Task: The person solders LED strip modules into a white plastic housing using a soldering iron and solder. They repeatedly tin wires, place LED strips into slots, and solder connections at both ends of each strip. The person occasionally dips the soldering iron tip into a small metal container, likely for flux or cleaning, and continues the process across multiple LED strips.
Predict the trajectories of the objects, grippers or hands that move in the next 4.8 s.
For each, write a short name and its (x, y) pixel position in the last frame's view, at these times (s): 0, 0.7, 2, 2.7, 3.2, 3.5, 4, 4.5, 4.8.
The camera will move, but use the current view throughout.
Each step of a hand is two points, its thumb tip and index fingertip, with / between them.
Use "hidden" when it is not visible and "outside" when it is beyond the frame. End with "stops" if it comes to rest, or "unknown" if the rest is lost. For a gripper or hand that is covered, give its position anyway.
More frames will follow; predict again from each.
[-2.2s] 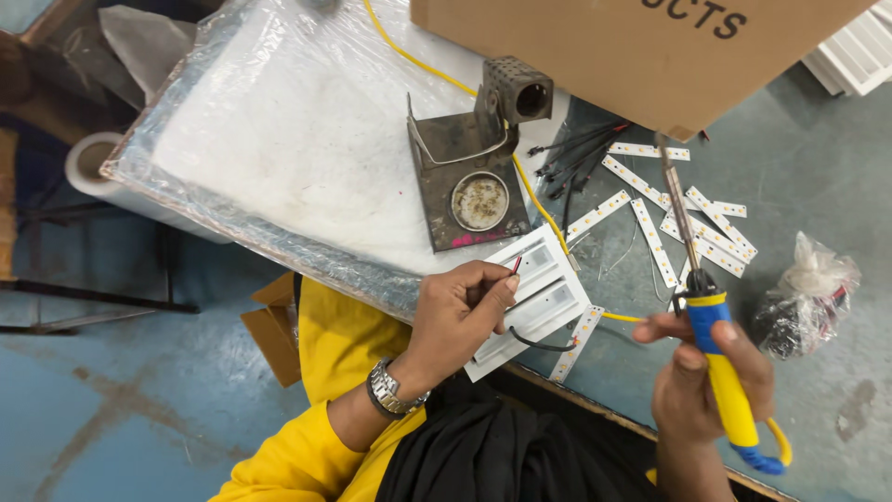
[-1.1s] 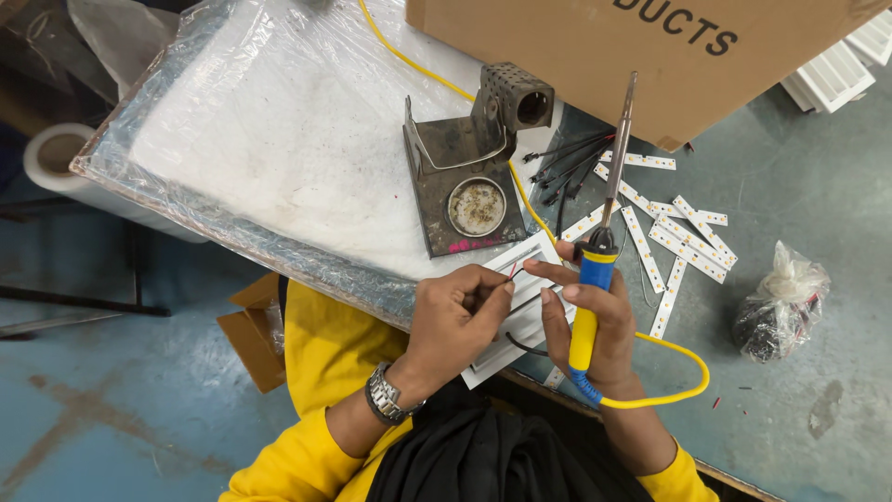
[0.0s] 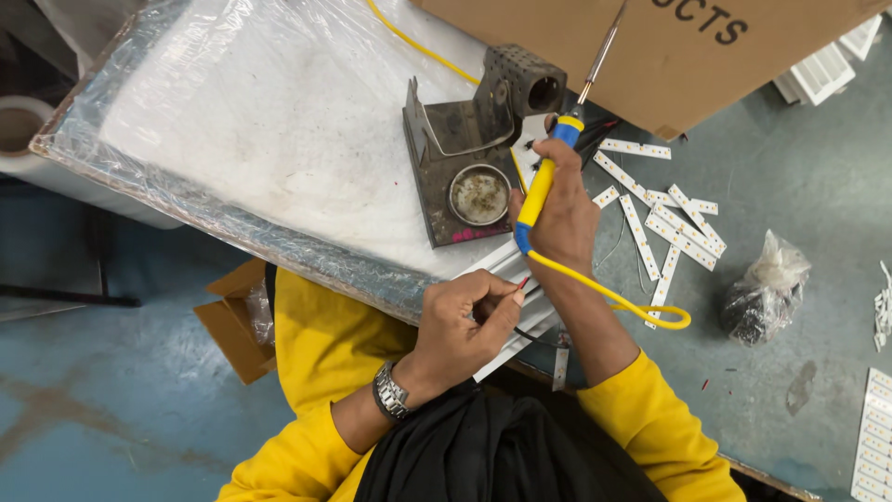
yellow and blue soldering iron: (563, 139) (687, 185) (720, 268) (730, 275) (725, 283) (719, 284) (706, 291) (699, 301) (700, 306)
small round metal dish: (479, 195) (557, 218) (578, 287) (584, 290) (578, 294) (572, 297) (560, 299) (556, 302) (556, 305)
black lead with red wire tip: (523, 283) (531, 292) (547, 301) (564, 291) (553, 307) (532, 315) (541, 312) (545, 308) (544, 304)
left hand: (517, 296)/(508, 298) (519, 300)/(514, 302) (553, 310)/(544, 290) (563, 312)/(561, 296) (547, 312)/(545, 308) (526, 318)/(527, 318) (539, 318)/(532, 322) stops
right hand: (510, 192)/(544, 146) (599, 221)/(658, 200) (632, 287)/(706, 274) (640, 292)/(718, 284) (635, 298)/(710, 289) (632, 302)/(707, 294) (619, 309)/(693, 302) (616, 313)/(689, 309) (617, 317)/(689, 313)

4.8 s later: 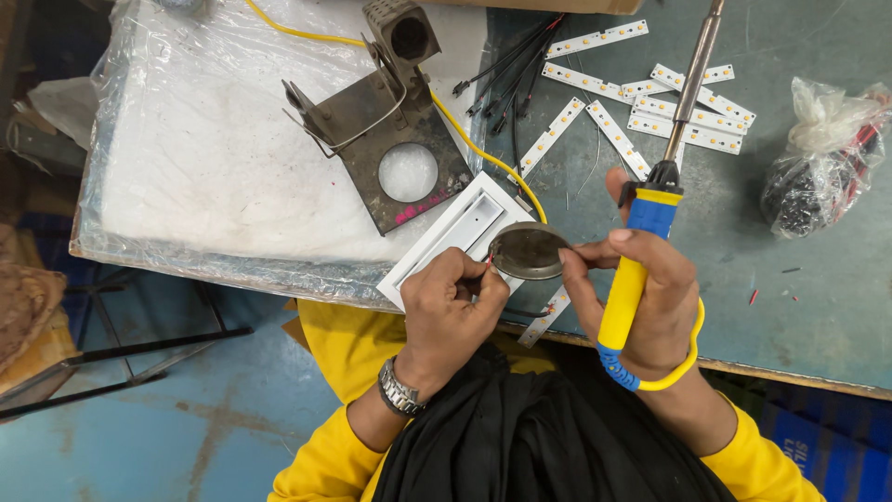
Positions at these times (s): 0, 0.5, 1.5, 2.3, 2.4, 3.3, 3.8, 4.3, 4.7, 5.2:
small round metal dish: (530, 251) (525, 252) (526, 243) (526, 246) (526, 246) (525, 252) (522, 252) (528, 249) (537, 239) (541, 233)
black lead with red wire tip: (491, 258) (486, 257) (482, 249) (484, 246) (484, 246) (480, 246) (479, 243) (483, 241) (489, 235) (495, 238)
left hand: (492, 267)/(476, 278) (490, 263)/(476, 276) (481, 257)/(476, 272) (483, 254)/(477, 269) (484, 254)/(479, 268) (478, 254)/(468, 266) (479, 251)/(469, 263) (484, 250)/(472, 262) (489, 244)/(479, 256) (494, 246)/(489, 254)

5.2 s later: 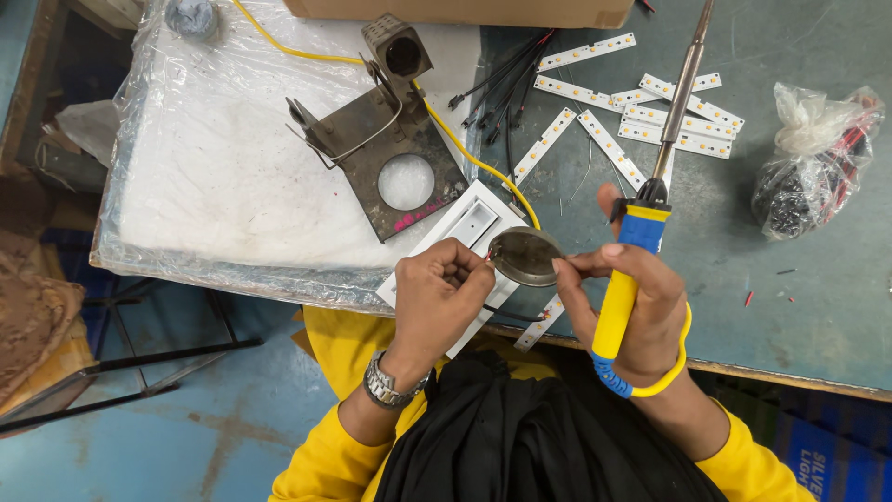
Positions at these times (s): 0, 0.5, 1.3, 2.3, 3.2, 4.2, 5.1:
yellow and blue soldering iron: (641, 231) (637, 234) (671, 176) (683, 107) (808, 90) (551, 149) (529, 240)
small round metal dish: (525, 257) (524, 258) (536, 228) (419, 176) stops
white LED strip: (612, 149) (612, 149) (612, 149) (612, 149) (632, 140) (494, 266) (487, 250)
black lead with red wire tip: (488, 257) (489, 258) (490, 270) (436, 315) (448, 285) (463, 301) (456, 277)
left hand: (486, 264)/(482, 272) (486, 264)/(482, 270) (482, 282)/(481, 287) (430, 318)/(425, 315) (438, 289)/(436, 282) (455, 307)/(452, 298) (447, 284)/(444, 275)
right hand: (562, 264)/(615, 244) (558, 268)/(612, 247) (573, 235)/(645, 196) (621, 179)/(657, 138) (681, 162)/(786, 117) (490, 234)/(527, 180) (471, 300)/(500, 258)

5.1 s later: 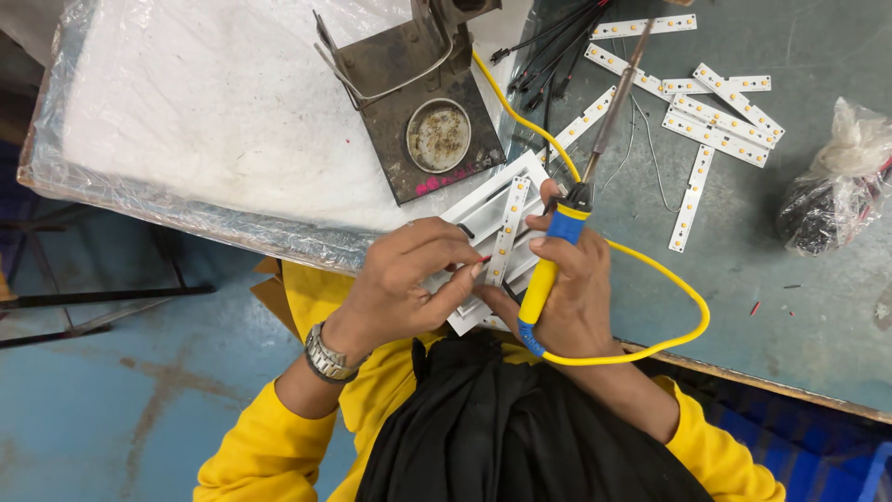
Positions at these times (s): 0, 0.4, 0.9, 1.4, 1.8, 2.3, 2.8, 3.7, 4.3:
yellow and blue soldering iron: (566, 229) (554, 196) (651, 162) (571, 176) (615, 238) (615, 247) (602, 245) (600, 253) (597, 255)
white LED strip: (507, 231) (480, 218) (537, 218) (498, 234) (523, 249) (523, 255) (519, 253) (521, 258) (523, 260)
black lead with red wire tip: (485, 261) (479, 257) (453, 266) (490, 279) (523, 255) (529, 266) (517, 283) hidden hidden
left hand: (474, 267)/(473, 257) (470, 264)/(465, 255) (447, 272)/(444, 266) (482, 285)/(486, 276) (507, 269)/(515, 254) (512, 279)/(515, 265) (507, 288)/(510, 275) (504, 293)/(512, 282) (514, 290)/(521, 274)
right hand: (486, 284)/(539, 246) (484, 257)/(525, 217) (538, 237)/(628, 196) (530, 233)/(558, 204) (547, 278)/(598, 258) (558, 261)/(605, 259) (561, 271)/(587, 265) (561, 276)/(583, 274) (557, 278)/(578, 276)

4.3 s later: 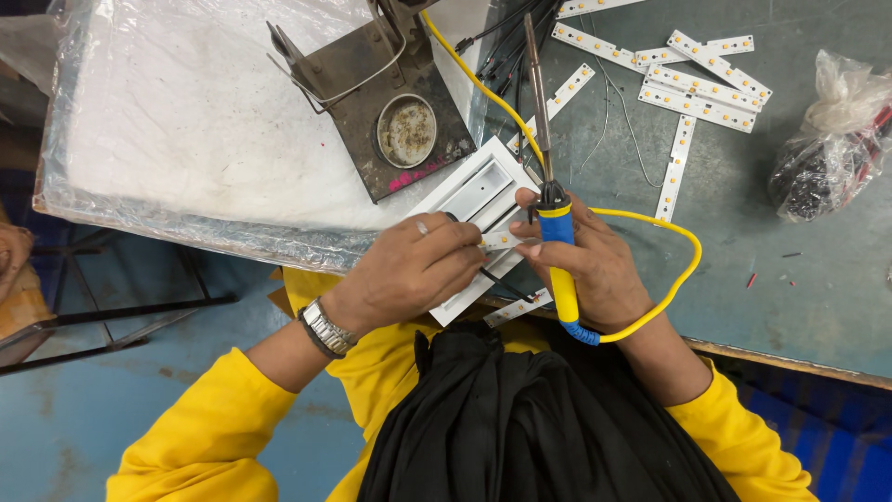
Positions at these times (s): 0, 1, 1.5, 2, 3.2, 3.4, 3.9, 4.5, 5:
yellow and blue soldering iron: (556, 227) (561, 230) (691, 264) (742, 243) (674, 253) (681, 245) (788, 228) (837, 238) (752, 304)
white LED strip: (495, 241) (498, 237) (505, 237) (510, 226) (513, 227) stops
left hand: (476, 269)/(480, 252) (462, 273)/(477, 252) (468, 270)/(477, 251) (472, 263)/(482, 240) (477, 263)/(484, 242) (476, 264)/(483, 243) (482, 257)/(489, 239) (491, 256)/(497, 235) (486, 260)/(490, 244)
right hand: (522, 255)/(534, 249) (519, 250)/(538, 249) (649, 289)/(674, 273) (775, 244)/(759, 230) (673, 248)/(671, 242) (684, 242)/(679, 232) (836, 217)/(801, 210) (884, 221)/(849, 215) (793, 312)/(764, 288)

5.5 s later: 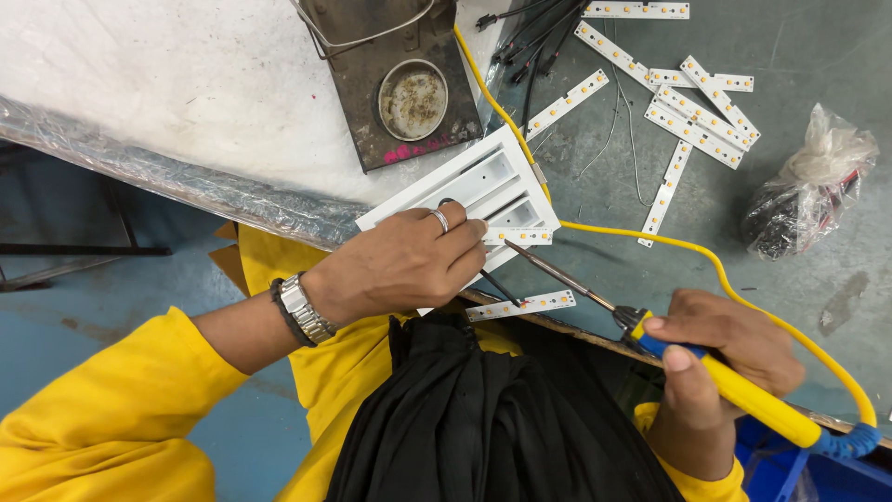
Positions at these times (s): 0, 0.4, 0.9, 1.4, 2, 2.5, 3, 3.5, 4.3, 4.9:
yellow and blue soldering iron: (662, 340) (639, 334) (624, 337) (638, 344) (614, 346) (631, 346) (610, 343) (628, 346) (601, 349) (619, 345)
left hand: (456, 264)/(467, 243) (459, 267)/(465, 248) (455, 266)/(457, 252) (453, 268)/(453, 254) stops
right hand: (674, 349)/(664, 325) (643, 342)/(637, 316) (621, 340)/(618, 317) (627, 349)/(624, 331) (603, 350)/(597, 334) (620, 352)/(617, 332) (600, 349)/(595, 332) (617, 351)/(614, 331) (591, 355)/(584, 340) (612, 349)/(607, 332)

